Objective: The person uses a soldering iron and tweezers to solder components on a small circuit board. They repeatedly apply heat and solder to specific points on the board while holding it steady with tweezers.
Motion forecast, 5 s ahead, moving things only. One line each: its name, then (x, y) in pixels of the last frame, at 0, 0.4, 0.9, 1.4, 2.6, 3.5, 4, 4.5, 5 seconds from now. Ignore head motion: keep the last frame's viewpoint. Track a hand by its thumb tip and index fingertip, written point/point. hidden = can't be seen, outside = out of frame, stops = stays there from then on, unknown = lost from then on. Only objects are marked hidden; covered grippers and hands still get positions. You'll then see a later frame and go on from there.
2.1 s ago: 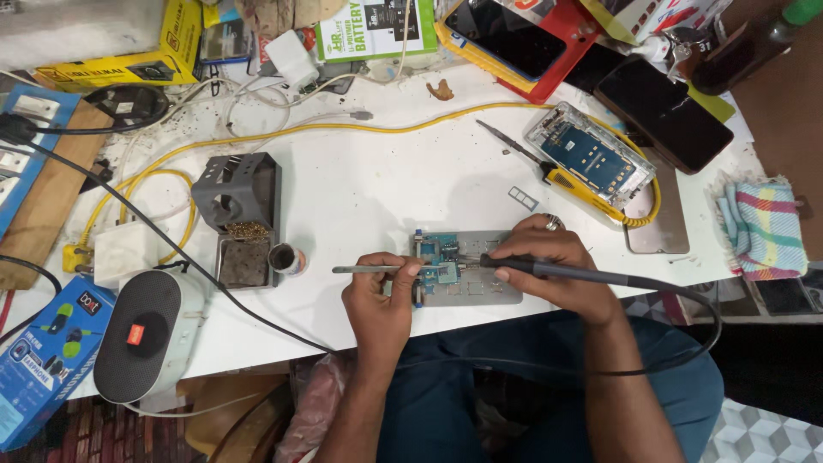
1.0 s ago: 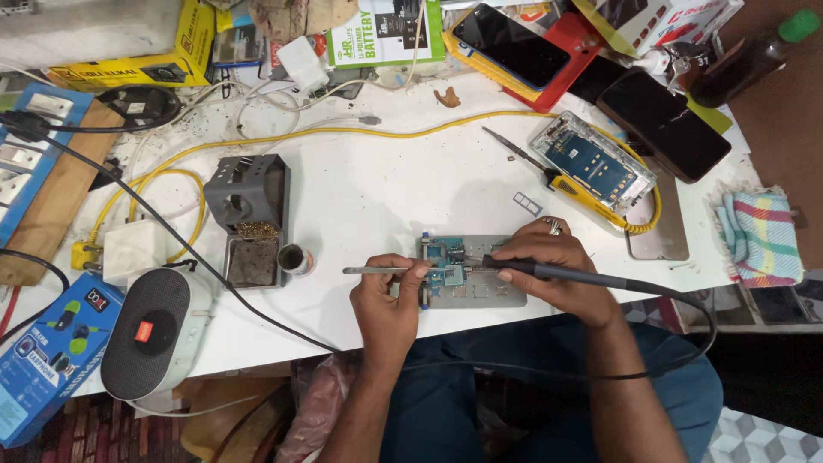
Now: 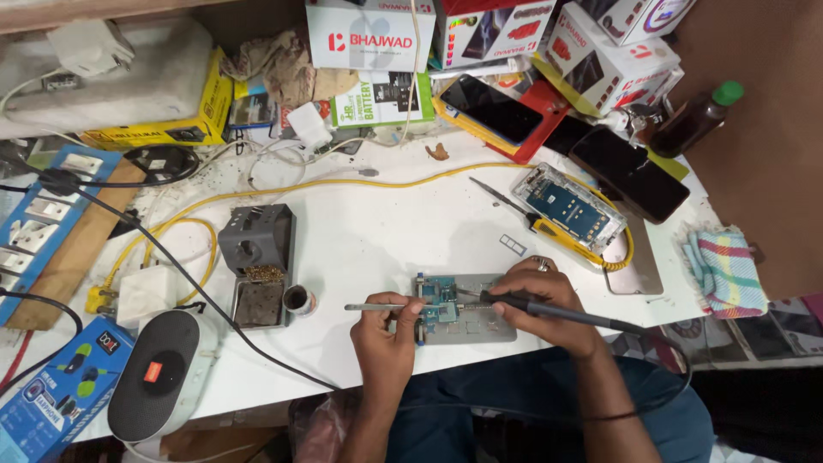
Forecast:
black and grey soldering iron: (540, 307) (543, 310) (543, 314) (535, 316) (535, 311) (511, 288) (521, 287) (522, 289) (526, 305)
metal tweezers: (392, 306) (393, 305) (391, 307) (371, 310) (380, 307) (479, 379) (461, 376) (421, 348) (375, 305)
grey holder with blue circuit board: (464, 309) (464, 309) (464, 309) (464, 310) (444, 314) (444, 314) (452, 315) (441, 303) (434, 294)
left hand: (417, 302)/(408, 301) (418, 302)/(408, 301) (417, 303)/(407, 300) (391, 304)/(379, 300) (402, 305)/(389, 297) (500, 388)/(489, 379) (479, 381)/(472, 373) (440, 351)/(432, 342) (384, 305)/(381, 296)
right hand: (496, 309)/(495, 294) (498, 309)/(499, 297) (502, 297)/(504, 284) (498, 320)/(511, 309) (509, 302)/(513, 296) (498, 289)/(489, 272) (505, 286)/(497, 273) (502, 286)/(502, 279) (513, 306)/(510, 294)

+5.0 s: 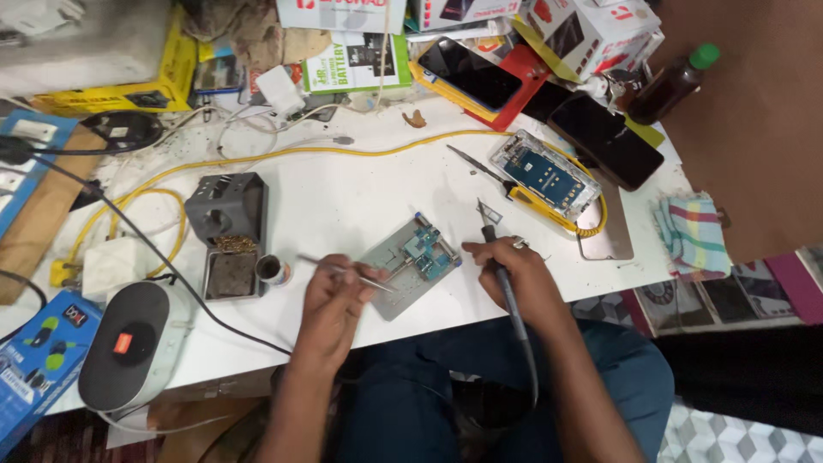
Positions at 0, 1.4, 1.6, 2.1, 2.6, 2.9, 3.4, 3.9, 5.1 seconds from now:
black and grey soldering iron: (500, 273) (534, 283) (524, 288) (519, 288) (517, 292) stops
metal tweezers: (347, 273) (367, 266) stops
left hand: (357, 273)/(354, 264) (389, 266)/(380, 261) (383, 261)/(374, 257) (384, 260)/(375, 259) (392, 267)/(383, 266) stops
right hand: (487, 274)/(484, 262) (506, 278)/(495, 268) (489, 287)/(485, 270) (484, 290)/(482, 276) (480, 293)/(480, 280) (480, 292)/(483, 280) (484, 293)/(486, 281) (483, 295)/(484, 282) (477, 296)/(480, 283)

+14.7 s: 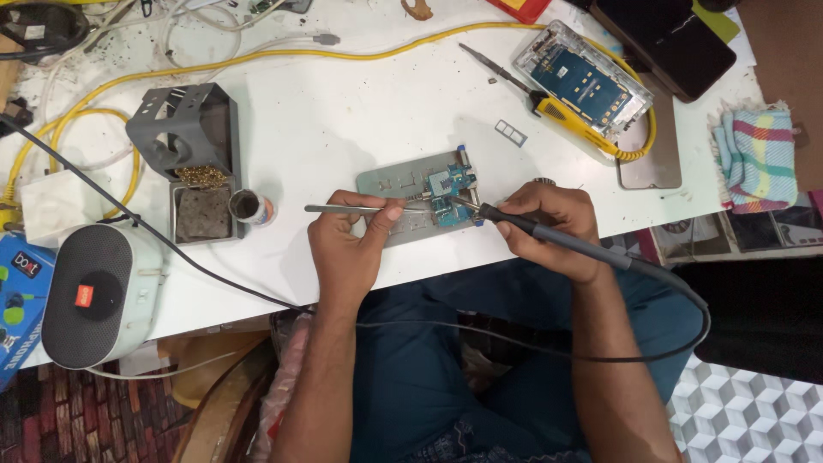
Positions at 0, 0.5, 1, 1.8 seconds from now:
black and grey soldering iron: (544, 233) (544, 231) (554, 227) (584, 219)
left hand: (397, 207)/(382, 206) (395, 208)/(382, 205) (393, 206)/(379, 203) (380, 205)/(365, 199)
right hand: (503, 226)/(509, 215) (504, 227)/(510, 217) (513, 225)/(518, 211) (555, 221)/(562, 202)

